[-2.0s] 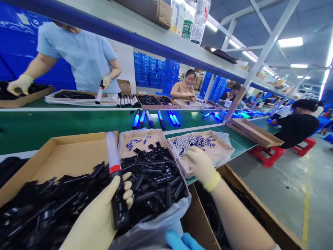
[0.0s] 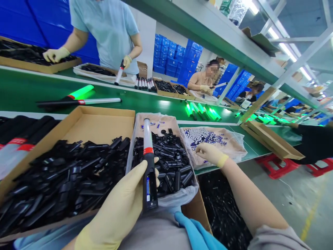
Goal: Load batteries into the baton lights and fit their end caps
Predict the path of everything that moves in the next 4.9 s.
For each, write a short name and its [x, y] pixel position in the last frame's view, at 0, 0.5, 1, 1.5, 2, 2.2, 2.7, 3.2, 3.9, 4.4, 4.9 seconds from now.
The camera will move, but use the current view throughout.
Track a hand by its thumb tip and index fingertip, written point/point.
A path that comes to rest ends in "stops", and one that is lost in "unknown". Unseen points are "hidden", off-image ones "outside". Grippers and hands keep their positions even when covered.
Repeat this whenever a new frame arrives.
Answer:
baton light with black handle: [149, 158] [151, 160] [142, 158] [149, 160] [139, 168] [116, 174] [11, 188] outside [64, 178] [94, 171] outside
small blue battery: hidden [149, 186] [131, 183] [137, 185] hidden hidden hidden hidden hidden hidden hidden
small blue battery: hidden hidden hidden hidden hidden hidden outside outside [35, 225] [75, 210] outside
left hand: [151, 166]/[156, 160] [146, 179]/[155, 159] [152, 176]/[149, 159] [148, 161]/[150, 157] [138, 177]/[143, 162] [112, 174]/[126, 168] outside/[41, 174] outside [58, 178]/[78, 166] [91, 175]/[104, 164] outside
right hand: [197, 155]/[195, 157] [158, 189]/[149, 194] [207, 148]/[199, 144] [207, 148]/[205, 149] [135, 195]/[143, 202] [105, 226]/[100, 226] outside outside [78, 209]/[49, 204] [109, 198]/[82, 195] [93, 184]/[85, 185]

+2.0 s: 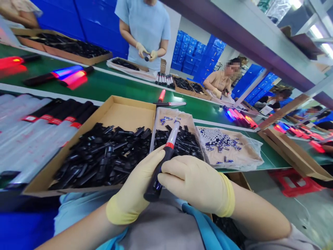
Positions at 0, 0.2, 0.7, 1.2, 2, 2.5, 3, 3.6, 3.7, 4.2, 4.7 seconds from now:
baton light with black handle: [166, 154] [150, 155] [83, 151] [40, 150] [111, 151] [131, 150] [51, 121] [79, 136] [90, 136] [100, 135] [99, 133]
black battery cover: hidden hidden hidden hidden hidden hidden hidden [94, 162] [89, 172] [90, 181] [92, 178]
small blue battery: hidden hidden [58, 190] [11, 196] [99, 180] [123, 177] [57, 150] [76, 175] hidden hidden hidden
left hand: [167, 161]/[169, 150] [148, 154]/[157, 152] [76, 149]/[99, 145] [31, 149]/[65, 146] [108, 150]/[119, 144] [129, 153]/[138, 146] [53, 125]/[65, 129] [73, 143]/[89, 139] [86, 144]/[100, 135] [101, 170]/[112, 147] [109, 150]/[117, 145]
right hand: [163, 176]/[168, 183] [147, 192]/[139, 193] [90, 193]/[53, 197] [69, 184]/[15, 181] [124, 177]/[107, 167] [144, 174]/[128, 166] [128, 161]/[121, 161] [97, 164]/[94, 147] [94, 170]/[94, 157] [100, 178]/[87, 169] [96, 192]/[84, 186]

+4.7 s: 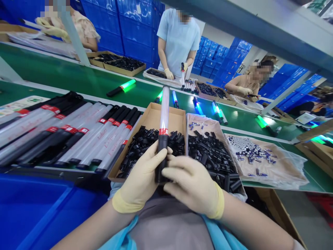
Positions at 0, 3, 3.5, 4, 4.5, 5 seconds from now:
baton light with black handle: hidden [200, 146] [206, 150] [209, 150] [202, 149] [207, 150]
small blue battery: hidden hidden hidden [215, 181] [207, 180] [210, 174]
left hand: [170, 148]/[173, 145] [203, 151]/[208, 150] [205, 151]/[213, 155] [209, 153]/[214, 157] [205, 154]/[206, 153] [210, 154]/[213, 154]
right hand: [165, 180]/[159, 174] [248, 152]/[242, 152] [247, 155]/[248, 156] [218, 188]/[217, 189] [222, 196]/[208, 176] [241, 157]/[242, 158]

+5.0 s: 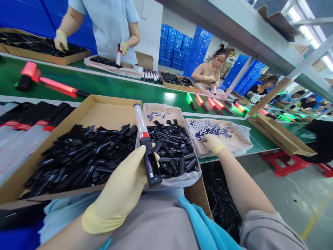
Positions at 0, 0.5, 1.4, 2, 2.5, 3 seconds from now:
baton light with black handle: [145, 141] [151, 140] [138, 139] [129, 147] [79, 148] hidden
small blue battery: hidden [166, 162] [139, 159] hidden hidden hidden
small blue battery: hidden hidden hidden [137, 159] [84, 187] hidden
left hand: [147, 146]/[155, 144] [160, 149]/[166, 148] [138, 142]/[149, 138] [137, 155]/[139, 160] [87, 157]/[93, 160] unknown
right hand: [202, 141]/[203, 143] [162, 167]/[163, 166] [203, 140]/[201, 140] [142, 159]/[143, 158] [99, 186]/[80, 175] [83, 154]/[80, 156]

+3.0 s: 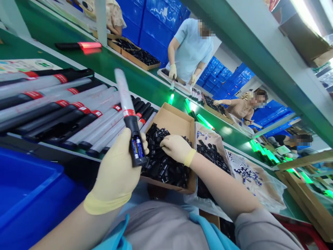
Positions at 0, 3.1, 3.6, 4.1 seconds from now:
baton light with black handle: hidden hidden [218, 147] [210, 151]
right hand: [164, 147]/[161, 147] [231, 173]/[230, 162] [237, 177]/[240, 167] [247, 169]/[245, 171]

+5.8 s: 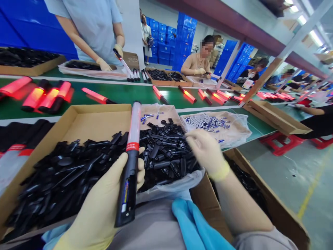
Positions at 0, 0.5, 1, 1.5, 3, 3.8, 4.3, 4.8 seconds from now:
baton light with black handle: [132, 156] [144, 159] [141, 156] [131, 155] [139, 165] hidden outside outside
small blue battery: [125, 196] [133, 199] hidden hidden hidden hidden hidden hidden
small blue battery: hidden hidden hidden [128, 182] hidden hidden outside outside
small blue battery: hidden hidden hidden hidden [130, 199] hidden outside outside
left hand: [132, 154]/[142, 152] [145, 156]/[152, 166] [142, 154]/[148, 148] [134, 153]/[141, 156] [140, 172]/[138, 156] unknown
right hand: [188, 140]/[185, 138] [194, 138]/[193, 137] [144, 184]/[149, 184] [129, 240]/[129, 194] [133, 192]/[144, 195] [64, 189]/[63, 187] [71, 193]/[67, 186] [36, 201]/[24, 194]

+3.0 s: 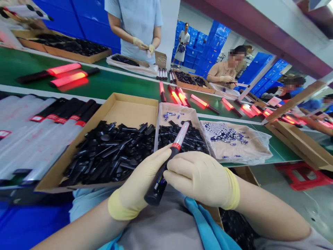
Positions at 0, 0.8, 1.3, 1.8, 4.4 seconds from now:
baton light with black handle: [173, 154] outside [16, 135] [82, 139] [103, 69]
small blue battery: hidden outside [8, 174] [69, 185] hidden
small blue battery: [162, 180] outside [22, 173] [76, 185] hidden
left hand: [169, 161]/[171, 147] outside [21, 138]/[29, 143] [88, 146]/[98, 137] unknown
right hand: [167, 175]/[171, 181] [106, 158]/[105, 156] [106, 163]/[105, 156] [103, 160]/[96, 152] [159, 167]/[162, 144]

